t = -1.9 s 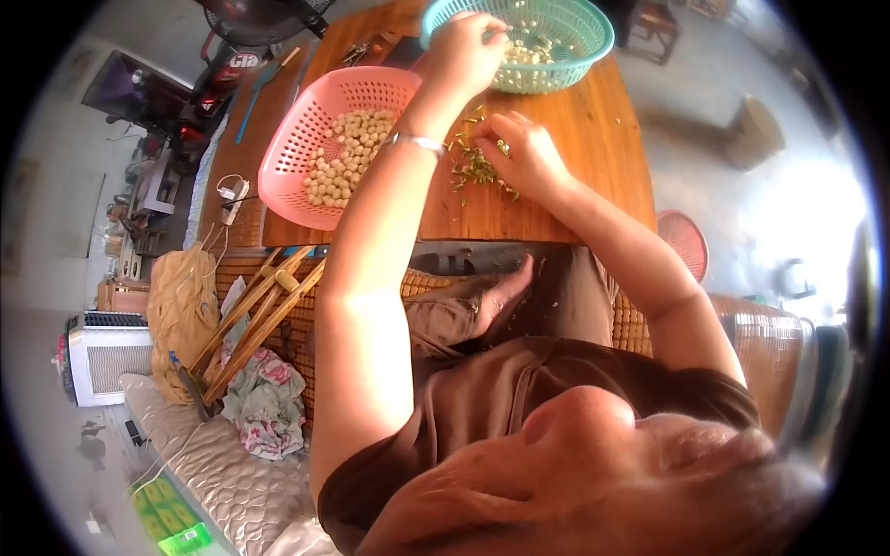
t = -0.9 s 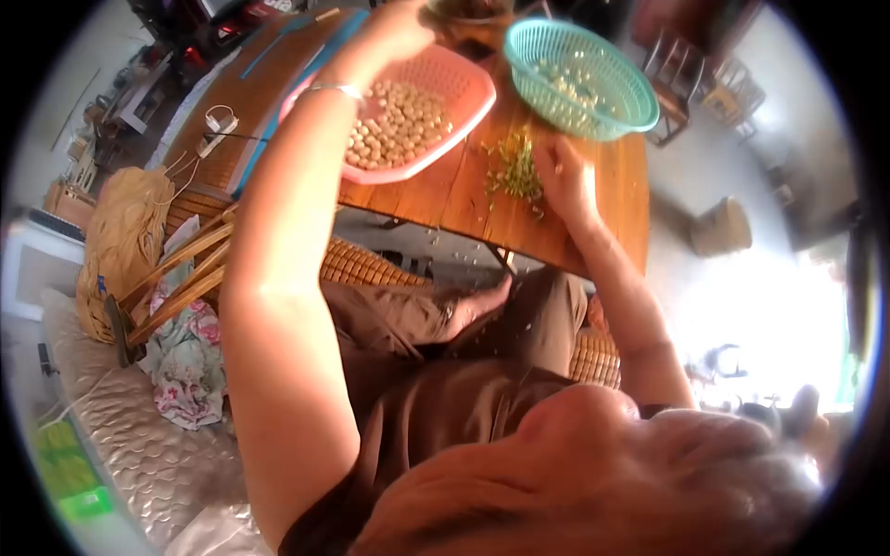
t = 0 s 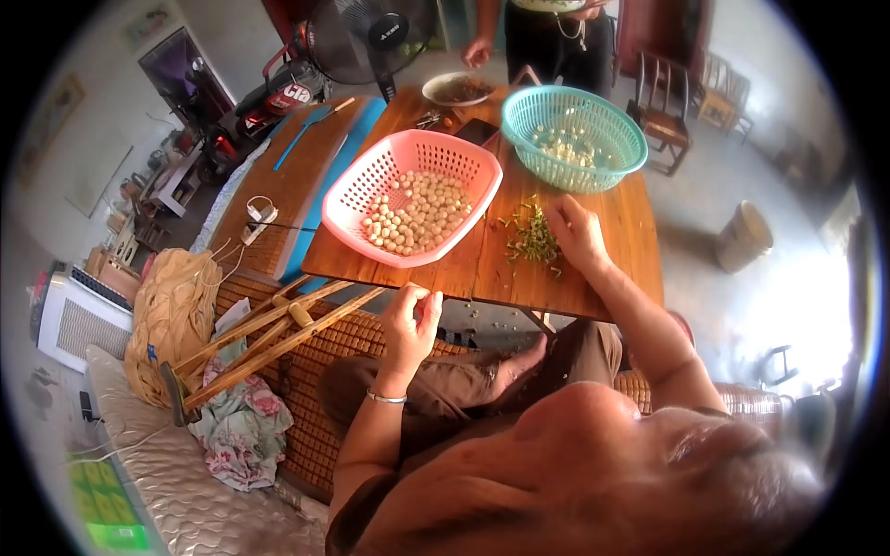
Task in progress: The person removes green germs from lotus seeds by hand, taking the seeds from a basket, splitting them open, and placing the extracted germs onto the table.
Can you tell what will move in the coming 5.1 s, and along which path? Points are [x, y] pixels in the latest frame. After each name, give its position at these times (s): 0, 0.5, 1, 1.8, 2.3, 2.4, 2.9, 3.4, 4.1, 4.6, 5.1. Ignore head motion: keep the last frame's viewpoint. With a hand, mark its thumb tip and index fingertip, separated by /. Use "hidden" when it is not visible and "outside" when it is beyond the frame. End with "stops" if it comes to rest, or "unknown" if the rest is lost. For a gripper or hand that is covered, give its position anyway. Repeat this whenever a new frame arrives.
left hand: [437, 292]/[428, 302] [446, 296]/[430, 312] [454, 302]/[440, 314] [584, 59]/[552, 30] [531, 160]/[532, 134] [512, 217]/[519, 193] [488, 285]/[494, 278] [486, 281]/[491, 276] unknown

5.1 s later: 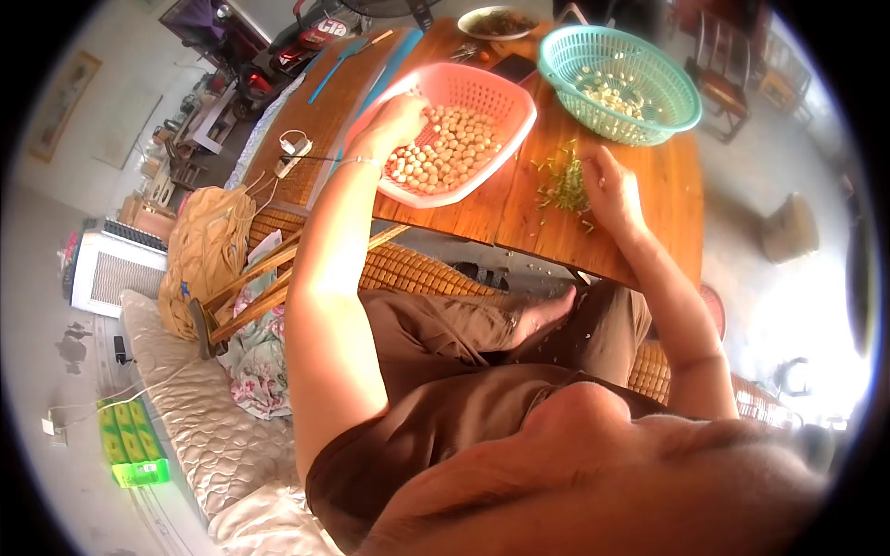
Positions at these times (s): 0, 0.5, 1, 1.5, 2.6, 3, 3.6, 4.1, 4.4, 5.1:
pale lotus seed: hidden [454, 86] [544, 189] [546, 187] [547, 192] [548, 195] [550, 193] [548, 187] [547, 188] [552, 193]
left hand: [423, 116]/[426, 108] [459, 89]/[459, 87] [544, 194]/[544, 183] [545, 193]/[543, 183] [552, 200]/[544, 190] [553, 204]/[542, 193] [551, 198]/[547, 192] [546, 191]/[545, 182] [545, 191]/[544, 182] [549, 197]/[553, 183]
right hand: [589, 164]/[586, 157] [593, 164]/[589, 159] [572, 182]/[572, 174] [566, 181]/[568, 176] [563, 190]/[565, 186] [560, 195]/[563, 191] [565, 196]/[565, 190] [567, 186]/[568, 181] [561, 191]/[561, 182] [563, 198]/[569, 192]

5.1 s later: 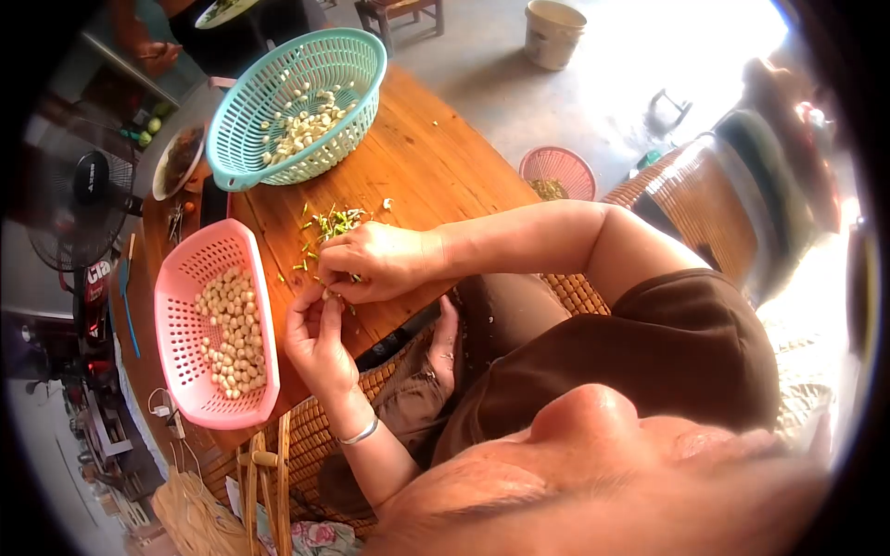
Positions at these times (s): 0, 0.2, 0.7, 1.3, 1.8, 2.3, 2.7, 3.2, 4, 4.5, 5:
left hand: [330, 298]/[321, 282] [331, 300]/[321, 285] [327, 298]/[316, 291] [329, 299]/[319, 292] [322, 299]/[316, 289] [318, 301]/[312, 291] [326, 300]/[318, 292] [319, 302]/[313, 291] [319, 302]/[311, 293] [323, 300]/[313, 297] [330, 303]/[325, 307]
right hand: [340, 287]/[338, 277] [338, 294]/[334, 282] [336, 292]/[328, 283] [335, 291]/[331, 279] [334, 285]/[333, 275] [329, 285]/[320, 278] [338, 282]/[333, 277] [329, 261]/[320, 257] [335, 272]/[329, 268] [329, 287]/[316, 284] [334, 292]/[328, 287]

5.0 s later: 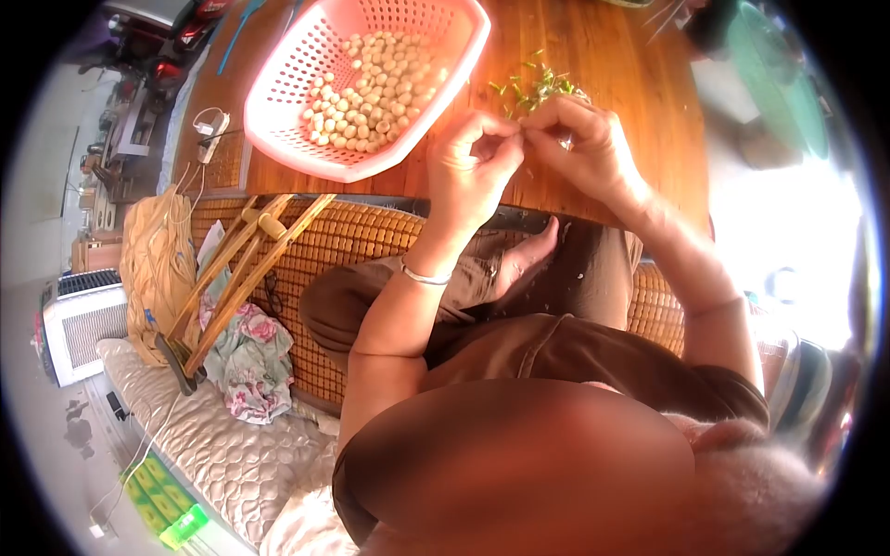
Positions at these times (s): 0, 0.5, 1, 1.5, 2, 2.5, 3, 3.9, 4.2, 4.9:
pale lotus seed: [521, 129] [523, 131] [525, 124] [521, 129] [513, 116] [512, 113] [521, 119] [521, 123] [508, 116] hidden
left hand: [520, 138]/[514, 137] [519, 140]/[515, 137] [525, 138]/[519, 128] [517, 140]/[511, 135] [495, 124]/[498, 107] [503, 116]/[503, 103] [513, 123]/[514, 110] [516, 133]/[509, 125] [513, 121]/[509, 108] [505, 119]/[509, 120]
right hand: [535, 134]/[535, 125] [533, 134]/[534, 133] [534, 130]/[537, 130] [532, 132]/[535, 131] [536, 115]/[524, 109] [533, 133]/[536, 123] [536, 123]/[535, 107] [538, 131]/[540, 121] [547, 114]/[552, 100] [561, 96]/[563, 88]

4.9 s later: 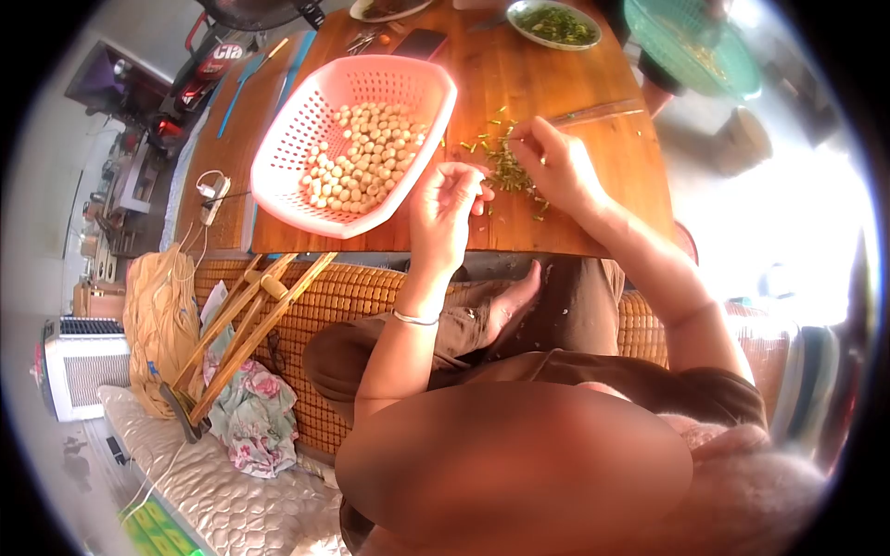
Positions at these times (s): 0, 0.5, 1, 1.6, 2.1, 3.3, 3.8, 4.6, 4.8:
left hand: [473, 173]/[476, 174] [470, 170]/[478, 171] [473, 174]/[482, 176] [451, 189]/[472, 207] [332, 107]/[328, 106] [472, 162]/[481, 163] [476, 165]/[484, 166] stops
right hand: [519, 146]/[521, 139] [525, 139]/[525, 134] [529, 143]/[529, 145] [525, 141]/[530, 144] [519, 149]/[519, 144] [508, 163]/[504, 154] [501, 172]/[501, 163] stops

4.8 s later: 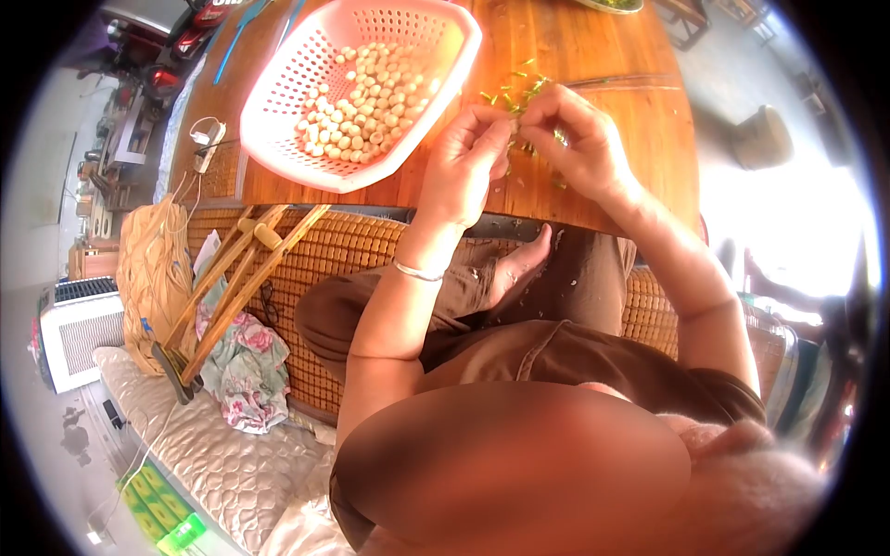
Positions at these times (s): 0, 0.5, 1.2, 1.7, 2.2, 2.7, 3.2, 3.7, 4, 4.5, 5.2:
right hand: [530, 132]/[532, 122] [532, 128]/[538, 122] [533, 128]/[534, 118] [535, 128]/[541, 121] [538, 126]/[539, 116] [533, 128]/[541, 120] [534, 134]/[541, 124] [531, 135]/[539, 127] [545, 121]/[545, 115] [528, 127]/[524, 112] [533, 128]/[528, 113]

